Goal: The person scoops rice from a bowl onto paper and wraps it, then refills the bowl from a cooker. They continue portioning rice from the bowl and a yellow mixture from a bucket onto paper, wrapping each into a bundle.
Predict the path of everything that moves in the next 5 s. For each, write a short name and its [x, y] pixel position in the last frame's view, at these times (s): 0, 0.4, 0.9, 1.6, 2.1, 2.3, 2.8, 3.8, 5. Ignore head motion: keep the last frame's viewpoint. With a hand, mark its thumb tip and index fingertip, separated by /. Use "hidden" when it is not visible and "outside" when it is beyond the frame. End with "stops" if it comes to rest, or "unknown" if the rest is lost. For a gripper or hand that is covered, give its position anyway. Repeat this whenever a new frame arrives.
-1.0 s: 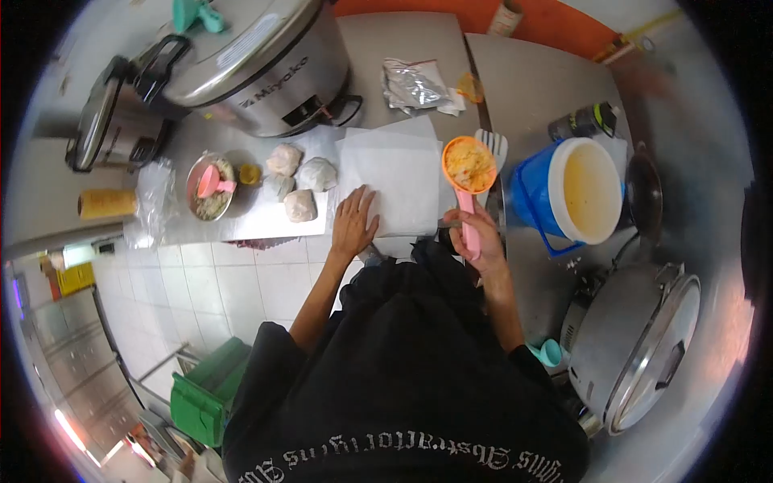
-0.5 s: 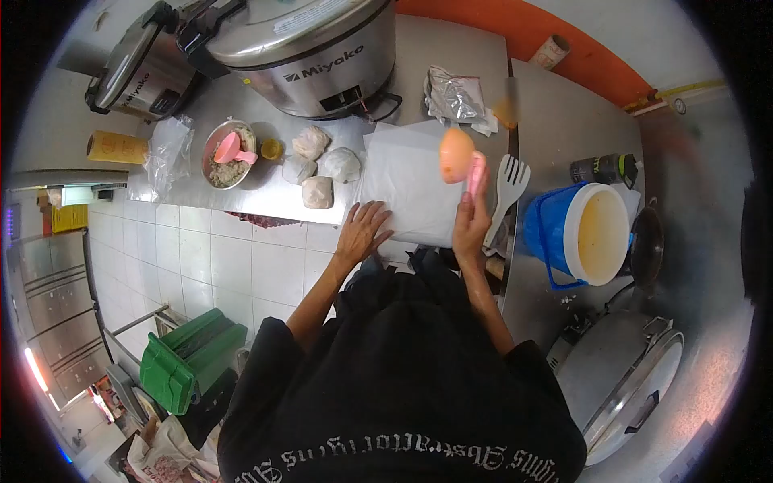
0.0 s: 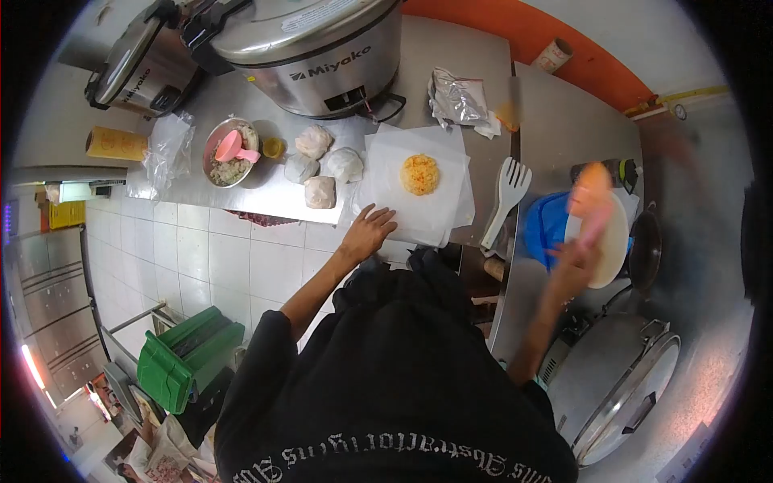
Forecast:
orange scoop with pink handle: [593, 203] [591, 218] [589, 233] stops
white wrapping paper sheet: [417, 184] [421, 171] [423, 195] [427, 205] [429, 202] [428, 207] [422, 210] [424, 198] [438, 196]
yellow rice portion: [419, 174] [419, 174] [424, 192] [433, 195] [431, 192] [430, 199] hidden hidden hidden
left hand: [386, 233]/[392, 224] [392, 197]/[394, 192] [377, 237]/[383, 232] [419, 217]/[423, 200] [429, 223]/[438, 208] [427, 214]/[432, 196] [392, 215]/[402, 205] [405, 196]/[409, 182] [438, 214]/[442, 177]
right hand: [567, 240]/[586, 228] [547, 218]/[559, 196] [455, 242]/[451, 232] [459, 205]/[466, 195] [451, 181]/[452, 175] [453, 198]/[450, 193] [457, 227]/[452, 218] [448, 205]/[451, 189] [457, 187]/[458, 186]

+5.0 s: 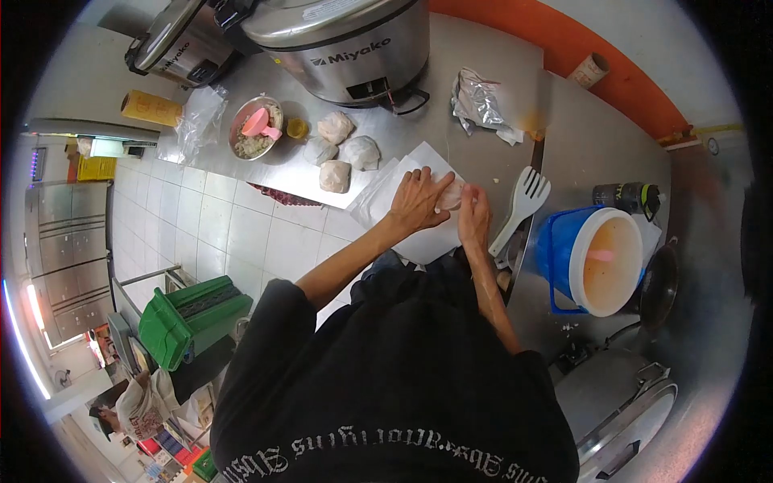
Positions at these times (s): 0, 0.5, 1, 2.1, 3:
white wrapping paper sheet: [449, 194] [454, 185] [425, 313] [312, 366] [269, 207]
pinkish wrapped rice bundle: [335, 176] [335, 176] [335, 176] [335, 176] [283, 191]
left hand: [443, 212]/[451, 175] [450, 182]/[451, 165] [441, 308]/[450, 321] [317, 359]/[324, 366] [266, 193]/[287, 187]
right hand: [465, 186]/[469, 186] [471, 174]/[467, 175] [438, 305]/[466, 311] [364, 430]/[374, 418] [262, 210]/[276, 178]

